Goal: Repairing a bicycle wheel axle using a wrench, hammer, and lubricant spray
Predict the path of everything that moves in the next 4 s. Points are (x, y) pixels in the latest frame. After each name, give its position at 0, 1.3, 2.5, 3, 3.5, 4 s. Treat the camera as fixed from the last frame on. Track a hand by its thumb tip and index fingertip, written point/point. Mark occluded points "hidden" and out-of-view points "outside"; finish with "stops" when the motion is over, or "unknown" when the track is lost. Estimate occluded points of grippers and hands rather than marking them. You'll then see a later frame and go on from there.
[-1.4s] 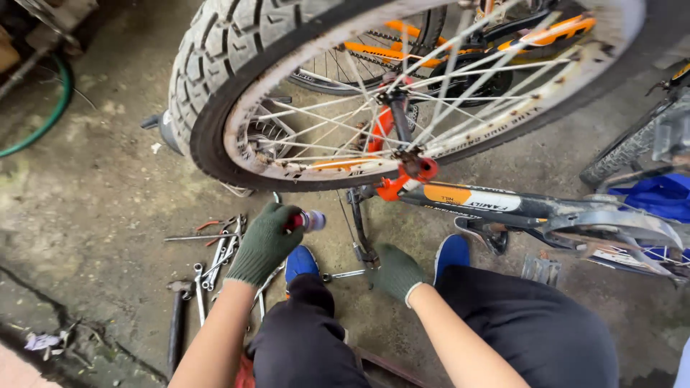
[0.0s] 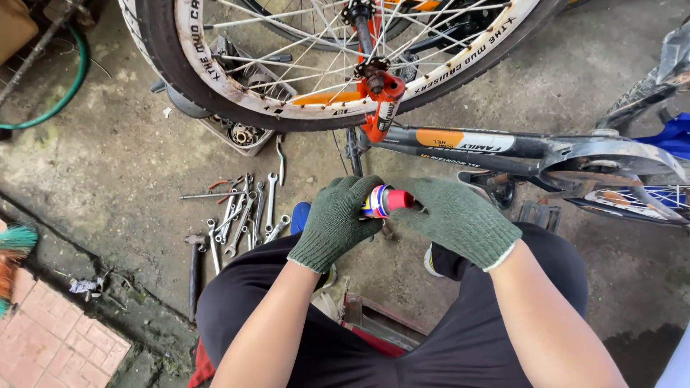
lubricant spray can: (369, 203) (402, 247) (359, 184) (364, 187) (365, 177) (372, 172)
red spray can cap: (399, 199) (441, 215) (402, 198) (388, 193) hidden hidden
left hand: (385, 220)/(382, 180) (401, 264)/(407, 227) (379, 202)/(359, 166) (389, 209)/(370, 171) (395, 200)/(371, 165) (400, 185)/(368, 152)
right hand: (390, 203)/(408, 194) (427, 267)/(427, 246) (402, 219)/(410, 211) (405, 209)/(417, 199) (410, 207)/(418, 203) (375, 185)/(391, 164)

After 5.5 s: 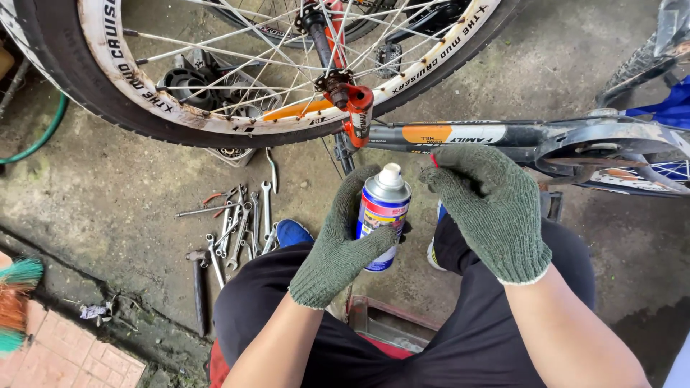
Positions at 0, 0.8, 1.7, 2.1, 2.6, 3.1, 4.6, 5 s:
lubricant spray can: (383, 219) (380, 224) (379, 210) (379, 206) (371, 197) (367, 226) (498, 169) (453, 182)
thin red spray straw: (434, 162) (403, 183) (403, 181) (403, 179) (410, 173) (405, 190) (471, 69) (404, 120)
left hand: (404, 235)/(380, 173) (405, 239)/(383, 179) (397, 228)/(380, 176) (396, 220)/(383, 169) (389, 213)/(369, 162) (368, 222)/(370, 157) (366, 181)/(377, 153) (332, 130)/(326, 107)
right hand: (434, 175)/(437, 152) (416, 196)/(416, 177) (408, 185)/(412, 168) (403, 182)/(408, 166) (405, 190)/(405, 161) (394, 206)/(386, 156) (476, 148)/(577, 96) (425, 177)/(460, 136)

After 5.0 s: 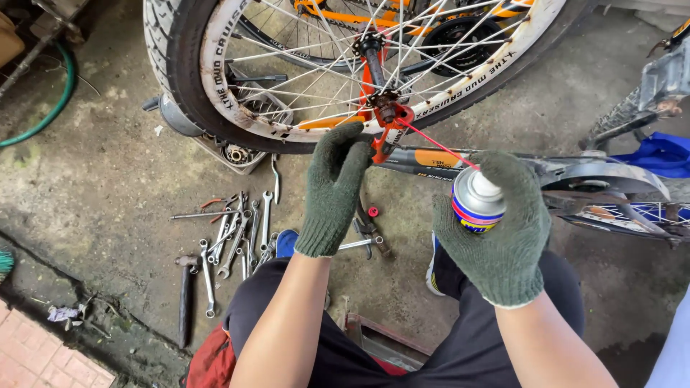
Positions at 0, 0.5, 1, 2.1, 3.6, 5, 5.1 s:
lubricant spray can: (478, 202) (457, 196) (456, 202) (453, 197) (462, 204) (455, 195) (451, 199)
thin red spray straw: (438, 144) (425, 144) (423, 150) (418, 147) (427, 156) (418, 149) (414, 154)
left hand: (363, 148)/(357, 127) (373, 147)/(367, 129) (365, 142)/(359, 126) (363, 141)/(357, 125) (358, 140)/(356, 126) (343, 131)/(337, 118) (341, 131)/(336, 118)
right hand: (449, 196)/(490, 162) (436, 187)/(469, 155) (453, 209)/(473, 194) (462, 226)/(483, 218) (449, 205)/(471, 200) (425, 182)/(447, 182) (421, 189)/(444, 183)

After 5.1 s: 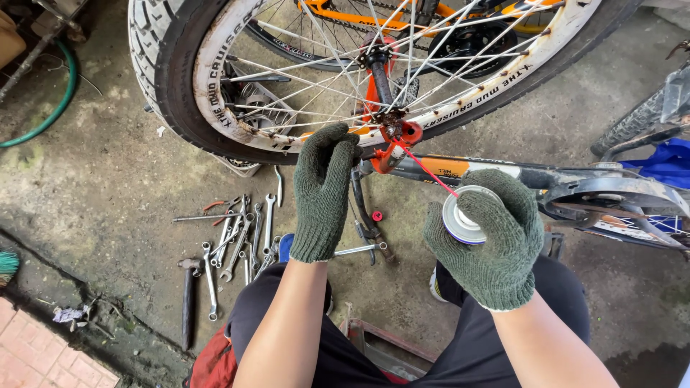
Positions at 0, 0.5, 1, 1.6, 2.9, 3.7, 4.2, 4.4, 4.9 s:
lubricant spray can: (466, 219) (468, 220) (471, 218) (474, 208) (468, 219) (457, 222) (472, 218) (469, 210) (468, 206)
thin red spray straw: (427, 169) (429, 168) (432, 170) (435, 158) (429, 171) (418, 175) (432, 167) (427, 158) (425, 155)
left hand: (348, 142)/(343, 126) (343, 142)/(338, 125) (341, 140)/(336, 126) (345, 141)/(340, 125) (335, 141)/(330, 127) stops
right hand: (433, 206)/(459, 203) (435, 206)/(462, 203) (443, 196)/(466, 201) (441, 196)/(465, 199) (433, 208)/(463, 205) (421, 211)/(440, 199) (438, 212)/(466, 204) (437, 198)/(460, 189) (437, 192)/(457, 189)

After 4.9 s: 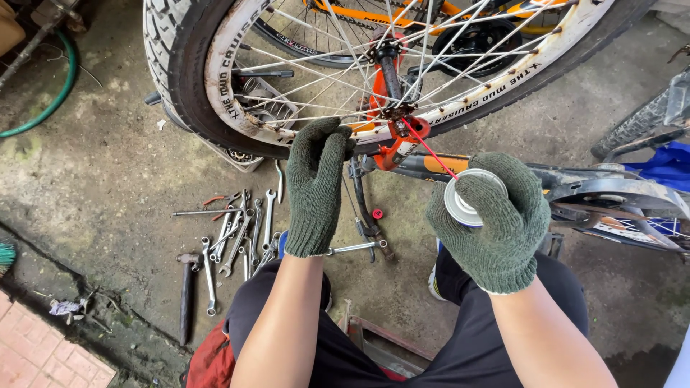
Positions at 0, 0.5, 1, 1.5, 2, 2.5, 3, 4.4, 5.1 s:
lubricant spray can: (471, 200) (476, 201) (413, 230) (374, 233) (387, 229) (416, 222) stops
thin red spray straw: (429, 149) (436, 150) (397, 180) (356, 196) (376, 202) (412, 205) (402, 203) stops
offset ring wrench: (357, 247) (357, 247) (357, 247) (366, 243) (372, 240) (361, 246) (348, 237) (416, 192) (422, 157)
left hand: (340, 134)/(336, 121) (338, 144)/(335, 127) (411, 268)/(395, 205) (391, 253)/(377, 204) (370, 246)/(373, 215) (364, 248)/(366, 227) (359, 235)/(357, 215) (358, 193)/(357, 164) (274, 138)/(213, 99)
right hand: (440, 187)/(461, 183) (449, 186)/(478, 177) (405, 204)/(468, 172) (383, 221)/(391, 186) (396, 233)/(400, 208) (412, 227)/(424, 215) (389, 225)/(402, 206) (464, 224)/(457, 205) (429, 184)/(426, 177)

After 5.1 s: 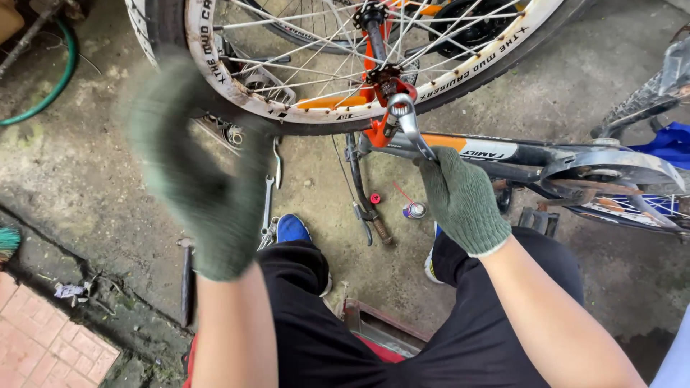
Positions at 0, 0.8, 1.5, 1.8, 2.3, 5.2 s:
offset ring wrench: (418, 140) (421, 127) (435, 127) (437, 119) (439, 113) hidden
dark-handled hammer: (187, 282) (187, 282) (187, 282) (187, 282) (187, 282) (133, 301)
left hand: (266, 115)/(202, 70) (253, 86)/(208, 62) (261, 90)/(229, 76) (254, 94)/(240, 81) (254, 94)/(244, 86) (153, 317)/(159, 328)
right hand: (426, 168)/(423, 162) (428, 143)/(438, 141) (446, 134)/(457, 129) (465, 135)/(472, 119) (465, 125)/(469, 97) unknown

